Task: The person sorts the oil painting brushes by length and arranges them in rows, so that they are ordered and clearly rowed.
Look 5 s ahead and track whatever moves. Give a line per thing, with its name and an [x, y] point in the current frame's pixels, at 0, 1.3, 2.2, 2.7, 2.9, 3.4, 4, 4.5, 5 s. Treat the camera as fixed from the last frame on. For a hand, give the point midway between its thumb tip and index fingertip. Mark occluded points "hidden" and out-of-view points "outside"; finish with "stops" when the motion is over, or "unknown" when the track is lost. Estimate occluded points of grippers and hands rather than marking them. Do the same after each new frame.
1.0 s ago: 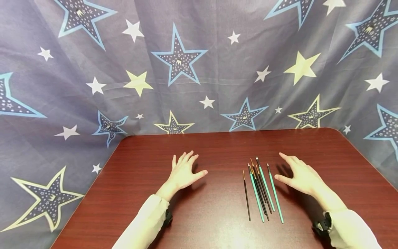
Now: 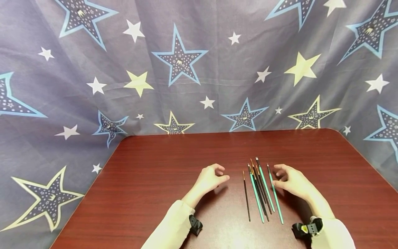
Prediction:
thin black paintbrush: [247, 196] [247, 196] [240, 194] [234, 186] [228, 182] [216, 167] [204, 158] [196, 155] [194, 156]
left hand: [223, 173] [242, 187] [238, 185] [232, 177] [226, 173] [213, 159] [201, 150] [193, 148] [191, 151]
right hand: [268, 174] [266, 180] stops

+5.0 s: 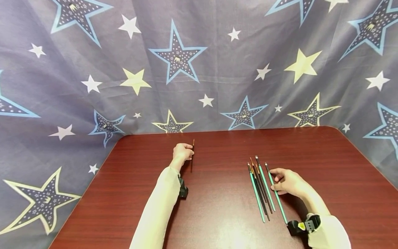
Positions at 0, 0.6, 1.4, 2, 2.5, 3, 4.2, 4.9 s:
long teal paintbrush: [256, 193] [256, 193] [256, 193] [256, 193] [256, 193] [256, 193] [256, 192] [241, 185]
left hand: [190, 150] [190, 150] [188, 150] [200, 151] [219, 160] [237, 170] [247, 177] [239, 172]

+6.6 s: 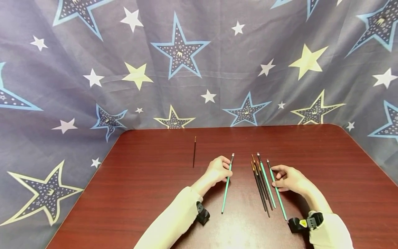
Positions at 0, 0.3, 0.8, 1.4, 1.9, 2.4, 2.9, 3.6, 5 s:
long teal paintbrush: [228, 183] [221, 186] [211, 192] [198, 197] [191, 201] [190, 202] [191, 202] [190, 203] [190, 197]
left hand: [227, 168] [220, 170] [210, 175] [196, 180] [188, 183] [188, 185] [188, 184] [189, 179] [235, 172]

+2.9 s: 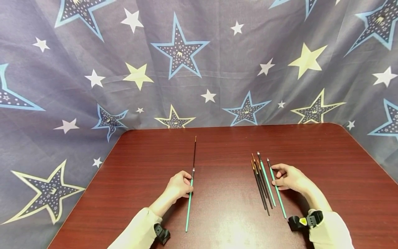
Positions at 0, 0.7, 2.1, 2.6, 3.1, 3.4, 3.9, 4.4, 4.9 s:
thin black paintbrush: [259, 185] [259, 185] [259, 185] [259, 185] [259, 185] [259, 185] [256, 186] [250, 184] [247, 185]
left hand: [188, 183] [190, 178] [235, 171] [249, 172] stops

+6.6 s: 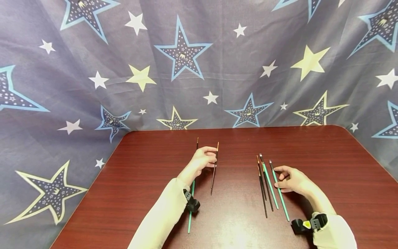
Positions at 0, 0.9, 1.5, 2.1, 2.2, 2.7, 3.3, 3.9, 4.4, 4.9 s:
thin black paintbrush: [215, 169] [197, 158] [192, 155] stops
left hand: [213, 154] [194, 148] [188, 145] [187, 145] [187, 144] [187, 145] [188, 146] [189, 145] [200, 147] [218, 155]

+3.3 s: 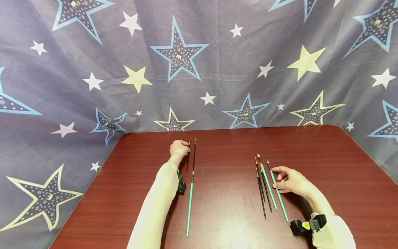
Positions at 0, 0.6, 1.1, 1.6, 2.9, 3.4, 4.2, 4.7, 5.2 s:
thin black paintbrush: [261, 191] [261, 191] [261, 191] [261, 191] [261, 191] [261, 191] [251, 188] [248, 188] [244, 184]
left hand: [186, 148] [186, 147] [197, 148] [216, 156] [254, 181] [255, 182] [249, 181] [246, 178] [243, 173]

